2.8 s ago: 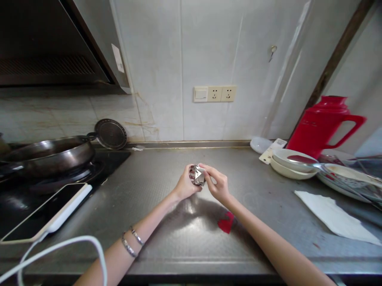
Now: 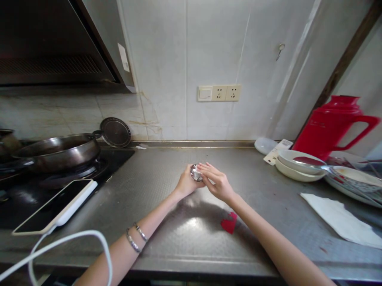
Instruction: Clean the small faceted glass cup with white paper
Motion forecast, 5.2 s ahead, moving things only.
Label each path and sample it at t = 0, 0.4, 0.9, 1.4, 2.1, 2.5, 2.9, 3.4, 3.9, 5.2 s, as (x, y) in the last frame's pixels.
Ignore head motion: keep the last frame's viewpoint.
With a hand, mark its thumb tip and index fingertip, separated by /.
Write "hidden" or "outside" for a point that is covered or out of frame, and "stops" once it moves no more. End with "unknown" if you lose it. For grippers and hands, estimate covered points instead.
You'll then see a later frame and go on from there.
small folded white paper: (198, 172) (199, 169) (202, 166) (203, 160) (206, 159) (202, 162) (198, 169) (199, 168) (203, 166) (202, 165)
left hand: (207, 183)/(199, 169) (207, 184)/(199, 168) (209, 182)/(201, 169) (206, 173)/(203, 172) (207, 188)/(202, 164) (208, 185)/(200, 166) (210, 186)/(201, 169) (210, 182)/(200, 168) (212, 184)/(200, 168) (211, 178)/(199, 168)
right hand: (203, 176)/(194, 171) (206, 175)/(197, 170) (208, 171)/(201, 167) (205, 171)/(200, 160) (201, 175)/(201, 163) (199, 179)/(199, 163) (202, 177)/(196, 168) (204, 173)/(195, 167) (206, 171)/(199, 164) (207, 171)/(199, 165)

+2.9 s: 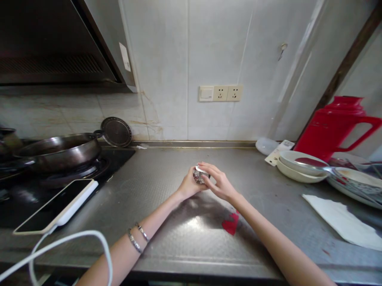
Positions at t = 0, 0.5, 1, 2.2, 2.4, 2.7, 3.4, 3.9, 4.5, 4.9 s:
small folded white paper: (199, 169) (200, 169) (204, 167) (204, 166) (206, 163) (203, 168) (202, 170) (203, 166) (201, 170) (201, 170)
left hand: (211, 186)/(202, 169) (211, 183)/(201, 169) (213, 184)/(201, 169) (212, 179)/(200, 168) (214, 183)/(201, 168) (211, 184)/(200, 166) (210, 187)/(201, 167) (212, 182)/(200, 170) (213, 182)/(208, 176) (214, 182)/(210, 178)
right hand: (204, 177)/(197, 168) (205, 174)/(196, 167) (208, 171)/(200, 165) (208, 171)/(200, 165) (210, 168)/(203, 164) (207, 173)/(200, 167) (207, 173)/(199, 167) (208, 171)/(200, 165) (207, 173)/(198, 167) (206, 174)/(197, 168)

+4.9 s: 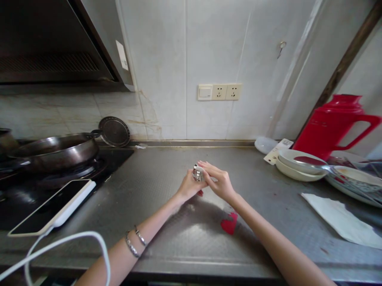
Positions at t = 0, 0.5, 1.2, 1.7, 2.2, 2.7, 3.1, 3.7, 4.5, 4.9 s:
small folded white paper: (199, 170) (196, 172) (201, 171) (201, 167) (201, 161) (204, 161) (204, 160) (204, 163) stops
left hand: (213, 181)/(208, 178) (213, 183)/(210, 177) (214, 178)/(211, 177) (210, 174)/(205, 172) (213, 184)/(202, 164) (211, 186)/(202, 164) (209, 177)/(201, 169) (210, 179)/(203, 172) (208, 175)/(200, 168) (209, 178)/(201, 168)
right hand: (205, 173)/(196, 168) (203, 178)/(194, 173) (207, 175)/(198, 171) (205, 172)/(197, 167) (202, 171)/(198, 161) (205, 166)/(199, 160) (207, 168)/(200, 161) (209, 169)/(201, 163) (208, 170)/(200, 162) (209, 168)/(202, 166)

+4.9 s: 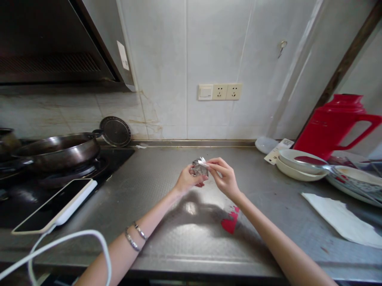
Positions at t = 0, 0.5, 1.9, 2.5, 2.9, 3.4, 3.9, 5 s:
small folded white paper: (202, 161) (201, 165) (199, 159) (198, 161) (196, 168) (197, 170) (199, 170) (204, 163)
left hand: (209, 177)/(201, 168) (209, 176)/(203, 171) (203, 170)/(206, 174) (207, 185)/(200, 167) (208, 184)/(200, 168) (207, 184)/(199, 169) (208, 184)/(199, 169) (209, 184)/(204, 168)
right hand: (209, 168)/(203, 166) (208, 171)/(200, 170) (199, 182)/(199, 160) (199, 178)/(199, 162) (202, 174)/(196, 169) (202, 175)/(195, 172) (204, 172)/(198, 169) (209, 166)/(204, 164)

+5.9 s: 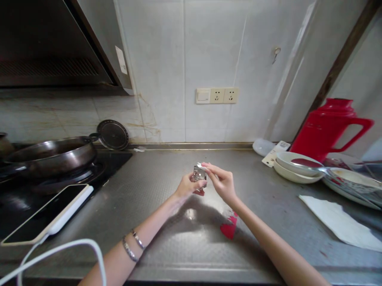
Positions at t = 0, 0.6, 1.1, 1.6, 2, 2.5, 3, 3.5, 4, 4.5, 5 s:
small folded white paper: (200, 165) (201, 166) (198, 170) (198, 170) (196, 173) (200, 163) (201, 163) (198, 166) (204, 165) (197, 173) (196, 174)
left hand: (208, 182)/(205, 178) (209, 183)/(201, 174) (209, 188)/(201, 173) (210, 188)/(204, 174) (209, 180)/(202, 173) (206, 176)/(204, 176) (201, 173)/(204, 175) (208, 192)/(201, 171) stops
right hand: (207, 171)/(201, 168) (206, 171)/(201, 167) (205, 175)/(197, 171) (205, 175)/(198, 172) (205, 179)/(197, 176) (206, 172)/(201, 164) (199, 185)/(199, 163) (201, 181)/(198, 167) (208, 169)/(203, 168) (204, 179)/(195, 173) (203, 181)/(195, 175)

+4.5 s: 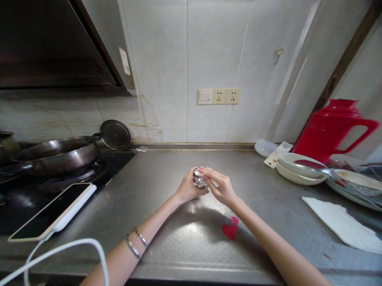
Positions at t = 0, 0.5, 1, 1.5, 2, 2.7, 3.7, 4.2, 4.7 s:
small folded white paper: (199, 173) (198, 174) (202, 171) (204, 170) (205, 169) (205, 166) (203, 170) stops
left hand: (210, 192)/(203, 170) (210, 192)/(203, 169) (212, 193)/(204, 170) (212, 183)/(205, 174) (212, 183)/(205, 174) (211, 185)/(201, 173) (211, 191)/(202, 172) (211, 189)/(202, 174) (212, 184)/(203, 174)
right hand: (206, 179)/(197, 173) (205, 181)/(197, 175) (209, 176)/(201, 170) (211, 175)/(202, 169) (211, 174)/(204, 169) (211, 172)/(204, 168) (211, 176)/(202, 170) stops

